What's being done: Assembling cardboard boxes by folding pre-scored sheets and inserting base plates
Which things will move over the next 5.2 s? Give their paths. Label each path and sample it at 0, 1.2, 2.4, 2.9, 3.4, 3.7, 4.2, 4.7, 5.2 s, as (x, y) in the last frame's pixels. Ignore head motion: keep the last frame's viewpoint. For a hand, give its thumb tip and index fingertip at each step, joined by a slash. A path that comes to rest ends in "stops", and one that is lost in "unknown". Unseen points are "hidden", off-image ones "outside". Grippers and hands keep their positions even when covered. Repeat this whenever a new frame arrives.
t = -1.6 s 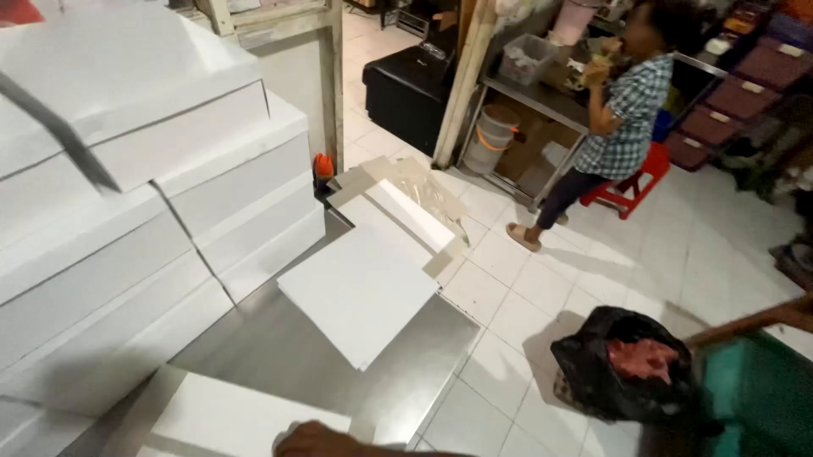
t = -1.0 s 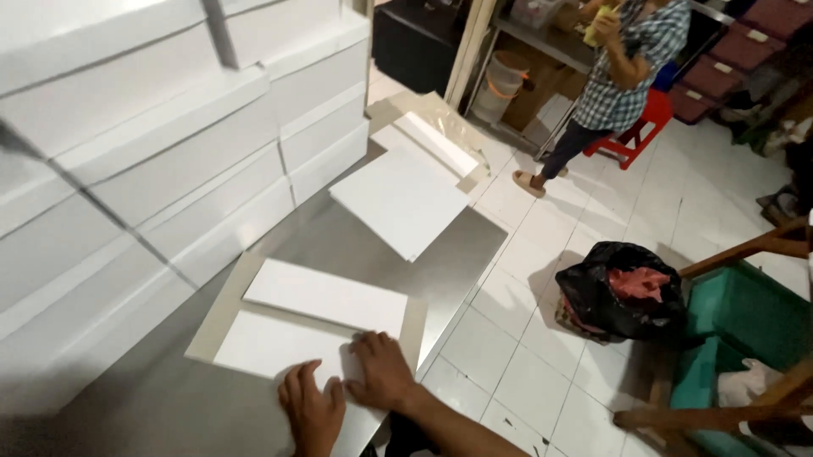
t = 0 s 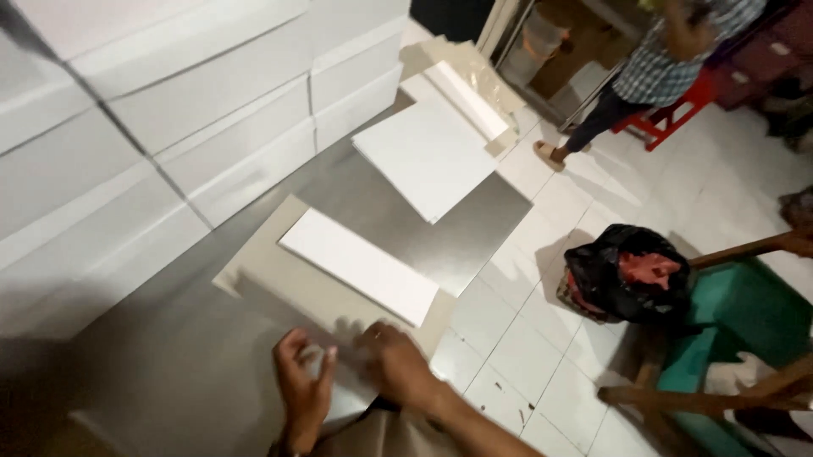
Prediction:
pre-scored cardboard box sheet: (333, 289) (330, 306) (338, 303) (342, 298) (337, 301) (340, 293) (342, 289) (341, 290) (335, 285)
left hand: (329, 350)/(299, 331) (288, 346)/(268, 328) (327, 354)/(292, 327) (332, 350)/(294, 325) (326, 359)/(293, 329) (269, 383)/(233, 359) (311, 394)/(319, 359) (342, 410)/(336, 365) (341, 397)/(324, 361)
right hand: (367, 365)/(351, 348) (398, 338)/(412, 298) (392, 327)/(396, 298) (395, 328)/(404, 301) (384, 342)/(397, 296) (439, 295)/(437, 279) (437, 318)/(419, 287) (428, 385)/(401, 328) (416, 353)/(397, 333)

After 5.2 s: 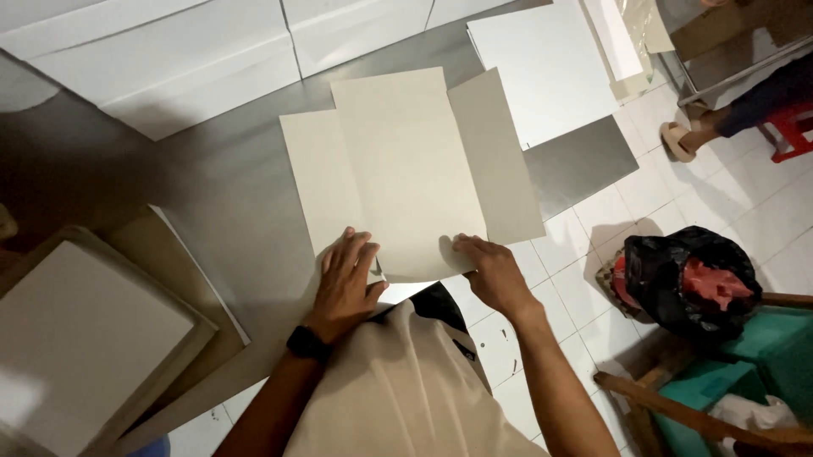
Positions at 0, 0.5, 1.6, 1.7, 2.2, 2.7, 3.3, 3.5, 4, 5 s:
pre-scored cardboard box sheet: (409, 178) (401, 178) (376, 176) (375, 176) (374, 174) (374, 171) (375, 168) stops
left hand: (384, 284)/(378, 246) (377, 272)/(385, 264) (349, 233)/(328, 223) (350, 231)/(323, 213) (354, 235)/(345, 241) (385, 277)/(382, 248) (385, 277)/(382, 248) (391, 279)/(382, 247) (389, 280)/(380, 251) (373, 293)/(362, 252)
right hand: (466, 271)/(453, 246) (446, 292)/(444, 251) (447, 234)/(457, 237) (446, 231)/(454, 233) (444, 230)/(450, 229) (411, 248)/(413, 233) (401, 247)/(411, 232) (402, 247)/(409, 230) (441, 241)/(446, 226) (438, 239)/(442, 226)

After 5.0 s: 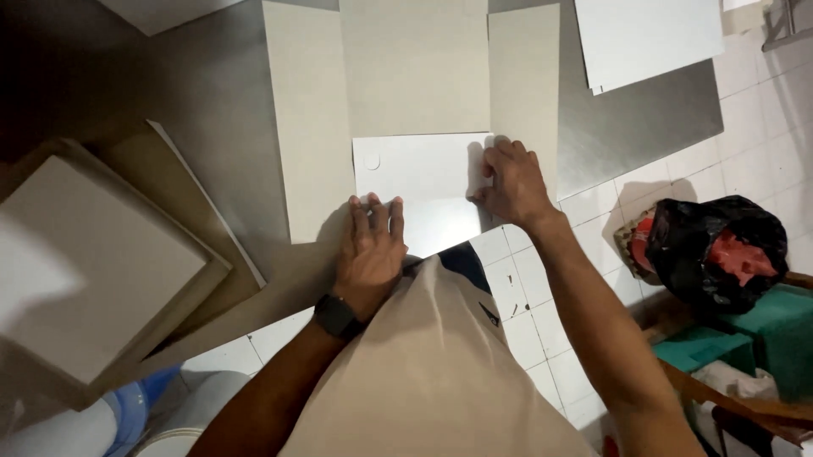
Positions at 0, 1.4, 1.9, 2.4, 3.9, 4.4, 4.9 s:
pre-scored cardboard box sheet: (418, 95) (402, 82) (401, 93) (419, 126) (441, 115) (455, 97) (469, 116)
left hand: (402, 248)/(396, 203) (368, 230)/(368, 207) (363, 201)/(324, 157) (389, 235)/(387, 214) (329, 136)/(267, 108) (353, 172)/(336, 168) (371, 218)/(350, 204)
right hand: (480, 194)/(489, 180) (485, 180)/(492, 172) (490, 183)/(506, 147) (563, 187)/(543, 195) (508, 225)/(547, 202) (525, 205)/(555, 192) (508, 232)/(536, 220)

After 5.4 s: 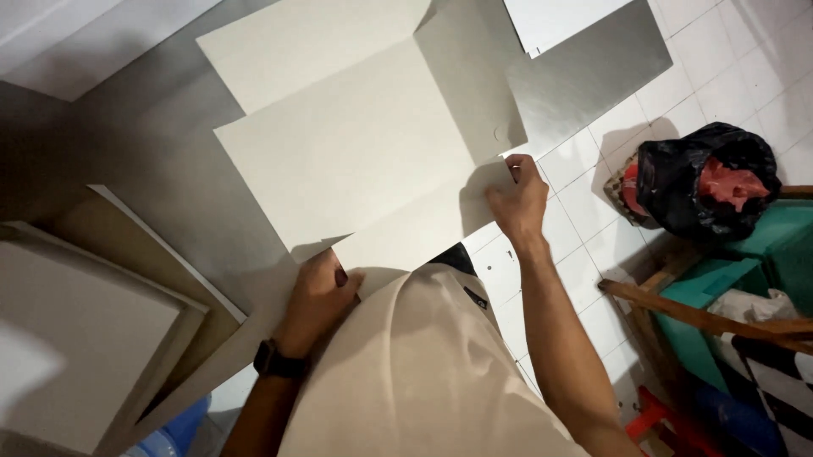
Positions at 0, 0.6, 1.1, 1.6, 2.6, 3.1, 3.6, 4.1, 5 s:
pre-scored cardboard box sheet: (375, 142) (336, 146) (332, 141) (331, 131) (329, 134) (334, 135) (339, 133) (353, 124) (343, 126)
left hand: (359, 270)/(349, 277) (436, 196)/(450, 154) (431, 205)/(447, 159) (427, 196)/(451, 165) (426, 191)/(443, 161) (423, 194)/(443, 170) (425, 184)/(446, 165) (428, 186)/(448, 168) (331, 232)/(331, 216)
right hand: (493, 196)/(504, 164) (468, 190)/(478, 165) (441, 214)/(458, 172) (409, 236)/(439, 183) (483, 234)/(481, 227) (467, 188)/(463, 195) (456, 166)/(458, 189) (469, 206)/(461, 219) (506, 195)/(493, 208)

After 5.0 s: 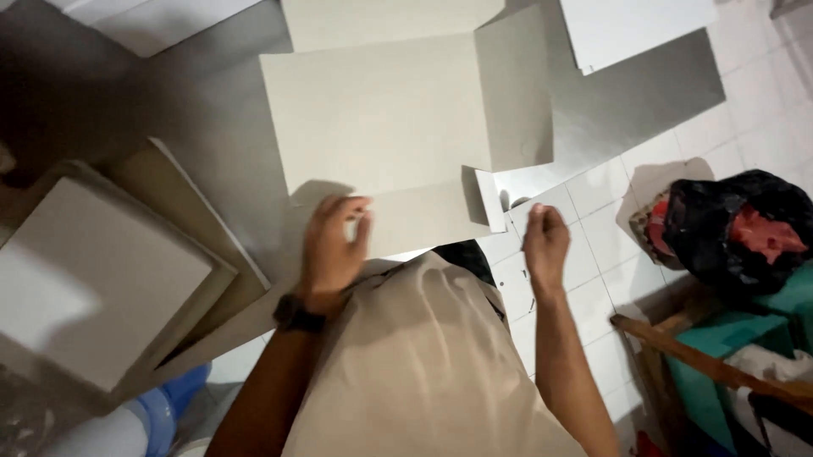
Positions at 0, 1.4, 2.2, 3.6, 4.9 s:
pre-scored cardboard box sheet: (396, 117) (417, 81) (426, 92) (424, 91) (431, 89)
left hand: (367, 218)/(370, 203) (404, 216)/(407, 190) (432, 230)/(446, 183) (450, 216)/(445, 201) (454, 192)/(452, 210)
right hand: (541, 208)/(526, 219) (453, 202)/(444, 196) (473, 201)/(473, 177) (472, 207)/(489, 213) (461, 200)/(457, 220)

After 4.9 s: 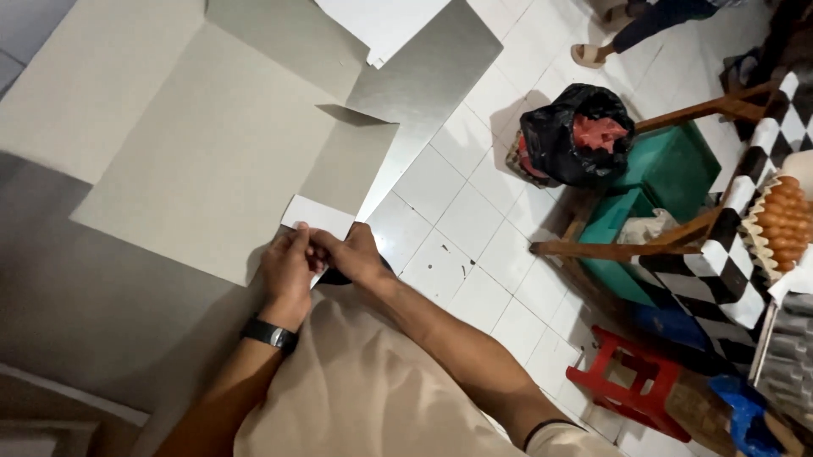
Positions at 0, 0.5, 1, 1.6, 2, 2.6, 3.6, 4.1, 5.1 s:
pre-scored cardboard box sheet: (222, 142) (206, 151) (204, 151) (260, 123) (284, 120) (295, 113) (284, 131) (275, 128) (274, 126)
left hand: (306, 224)/(313, 243) (283, 226)/(296, 237) (268, 224)/(293, 240) (291, 262)/(297, 265) (241, 258)/(239, 248) (275, 249)/(267, 241) (202, 238)/(203, 247) (212, 278)/(211, 266) (206, 243)/(163, 244)
right hand: (306, 234)/(312, 255) (297, 237)/(308, 260) (295, 252)/(305, 286) (387, 207)/(378, 219) (367, 226)/(372, 203) (308, 265)/(291, 232) (286, 253)/(287, 226) (276, 242)/(260, 234) (255, 235)/(259, 210)

